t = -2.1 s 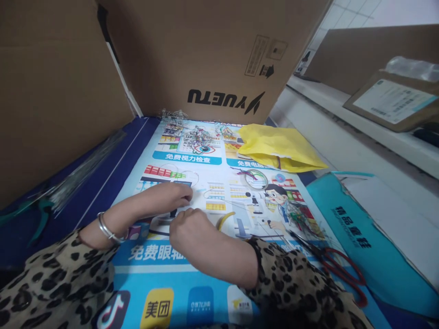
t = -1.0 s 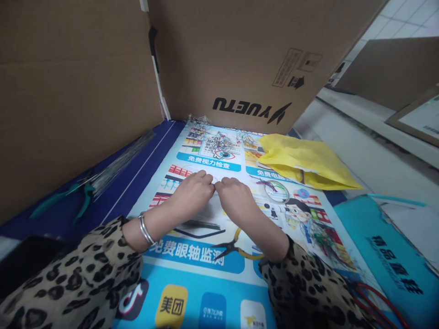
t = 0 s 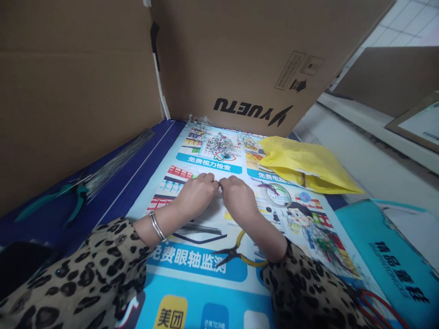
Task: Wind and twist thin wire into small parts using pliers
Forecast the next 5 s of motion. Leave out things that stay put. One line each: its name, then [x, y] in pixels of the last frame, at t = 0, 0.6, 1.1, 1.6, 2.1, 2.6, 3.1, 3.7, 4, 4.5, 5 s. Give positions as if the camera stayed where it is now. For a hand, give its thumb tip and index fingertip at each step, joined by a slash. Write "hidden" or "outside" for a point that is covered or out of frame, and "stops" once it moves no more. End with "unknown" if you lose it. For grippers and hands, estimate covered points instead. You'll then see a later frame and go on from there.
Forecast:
yellow-handled pliers: [235, 251] [235, 251] [235, 251] [235, 251] [235, 251] [235, 251] [235, 251] [239, 251] [246, 254] [233, 195] [227, 192]
small thin wire piece: [219, 184] [217, 183] [217, 183] [217, 182] [216, 184] [217, 185] [215, 184] [214, 184] [216, 186] [208, 179] [207, 181]
left hand: [210, 189]/[212, 191] [211, 182]/[216, 185] [212, 184]/[214, 188] [213, 184]/[214, 187] [213, 183]/[213, 185] [216, 184]/[214, 186] [214, 180]/[210, 182] [210, 176]/[205, 177] [212, 177]/[207, 177] [207, 170]/[202, 171] [204, 169]/[200, 172]
right hand: [226, 187]/[220, 187] [223, 186]/[219, 185] [220, 183]/[220, 182] [221, 182]/[220, 181] [219, 183]/[220, 181] [219, 183]/[221, 181] [227, 190]/[224, 185] [251, 265]/[240, 240] [257, 263]/[250, 256] [229, 200]/[232, 194] [225, 196]/[229, 185]

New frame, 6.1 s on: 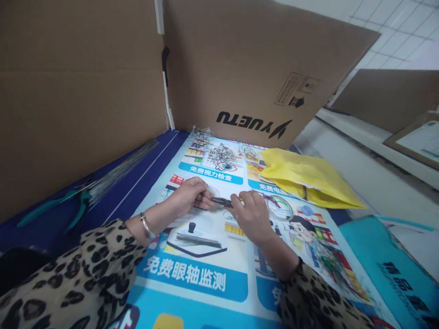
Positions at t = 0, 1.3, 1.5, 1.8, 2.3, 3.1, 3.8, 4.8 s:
yellow-handled pliers: [228, 203] [229, 204] [228, 205] [228, 206] [231, 212] [233, 208] [227, 210] [226, 209]
left hand: [210, 187]/[207, 188] [212, 181]/[207, 184] [213, 181]/[207, 184] [212, 183]/[210, 185] [215, 191]/[214, 195] [212, 188]/[209, 192] [215, 190]/[208, 196] [215, 192]/[208, 197]
right hand: [230, 205]/[232, 197] [235, 202]/[234, 201] [233, 203]/[234, 203] [226, 210]/[234, 208] [227, 217]/[232, 220] [230, 212]/[232, 211] [227, 210]/[230, 201] [231, 207]/[230, 203]

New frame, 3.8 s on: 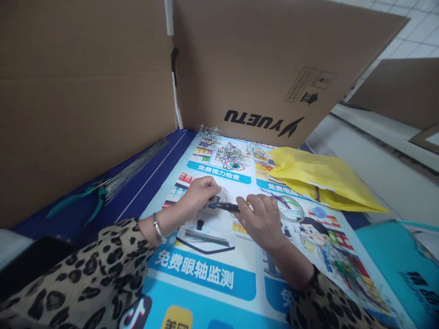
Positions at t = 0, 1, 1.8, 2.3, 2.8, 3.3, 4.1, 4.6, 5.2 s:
small thin wire piece: [219, 200] [220, 200] [221, 200] [220, 200] [220, 199] [222, 199] [227, 210] [223, 203] [223, 201]
left hand: [223, 188]/[216, 194] [223, 191]/[216, 195] [222, 188]/[216, 193] [221, 189]/[215, 194] [222, 190]/[215, 195] [223, 186]/[218, 191] [228, 203]/[223, 208] [226, 197]/[222, 201] [224, 199]/[222, 201]
right hand: [235, 209]/[238, 200] [239, 205]/[238, 201] [239, 206]/[239, 203] [240, 205]/[238, 199] [241, 205]/[238, 201] [232, 211]/[239, 206] [232, 223]/[240, 230] [231, 216]/[234, 216] [232, 214]/[235, 211]

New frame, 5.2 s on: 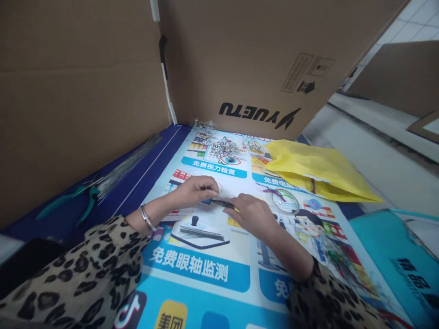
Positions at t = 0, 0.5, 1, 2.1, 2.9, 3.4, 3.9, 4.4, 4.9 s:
yellow-handled pliers: [230, 206] [230, 206] [230, 206] [226, 205] [227, 206] [226, 207] [230, 204] [231, 195] [233, 194]
right hand: [226, 210]/[229, 206] [226, 209]/[231, 206] [225, 209]/[232, 208] [226, 207]/[232, 207] [225, 208]/[233, 207] [223, 210]/[232, 208] [228, 207]/[234, 205] [222, 199]/[223, 199] [224, 199]/[224, 201]

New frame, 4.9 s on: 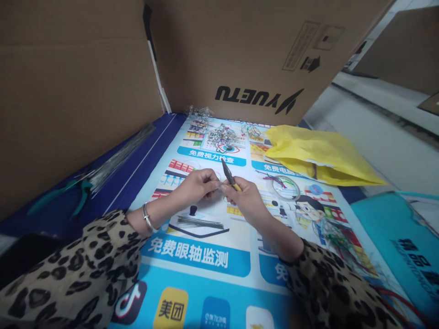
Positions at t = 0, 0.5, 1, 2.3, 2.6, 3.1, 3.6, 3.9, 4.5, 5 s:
yellow-handled pliers: [233, 181] [239, 179] [245, 165] [239, 171] [239, 172] [240, 173] [240, 172] [237, 175] [237, 177] [243, 171]
small thin wire piece: [222, 186] [227, 189] [233, 178] [229, 184] [229, 185] [229, 186] [230, 185] [229, 187] [228, 187] [231, 185]
thin wire loop: [213, 178] [213, 178] [212, 177] [222, 179] [220, 182] [220, 186] [221, 183] [221, 183] [219, 183] [224, 184]
left hand: [223, 183]/[216, 187] [219, 176]/[217, 178] [206, 171]/[203, 170] [217, 178]/[221, 179] [217, 178]/[219, 180] [219, 180]/[218, 177] [220, 178]/[218, 176] [221, 182]/[219, 177] [220, 180]/[217, 174] [222, 180]/[221, 182]
right hand: [223, 186]/[224, 189] [228, 183]/[229, 185] [234, 168]/[235, 170] [232, 173]/[231, 176] [231, 174]/[230, 176] [232, 174]/[230, 175] [234, 174]/[232, 176] [232, 176]/[229, 176] [230, 177]/[228, 177] [235, 172]/[234, 175]

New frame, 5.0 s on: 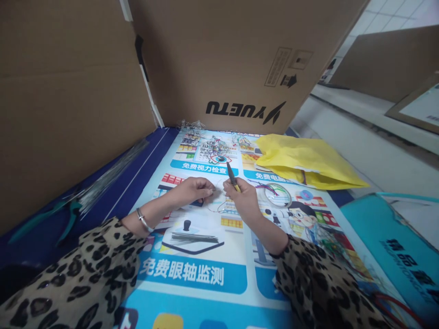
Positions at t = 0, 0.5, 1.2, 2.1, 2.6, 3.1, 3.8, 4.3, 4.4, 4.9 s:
small thin wire piece: [224, 196] [224, 195] [222, 196] [213, 191] stops
thin wire loop: [216, 196] [214, 199] [213, 198] [210, 187] stops
left hand: [214, 192]/[213, 194] [214, 191]/[216, 193] [215, 189]/[211, 194] [206, 184]/[207, 188] [210, 183]/[209, 187] [210, 184]/[208, 190] stops
right hand: [226, 184]/[226, 186] [225, 184]/[225, 187] [223, 186]/[222, 188] [232, 191]/[230, 187] stops

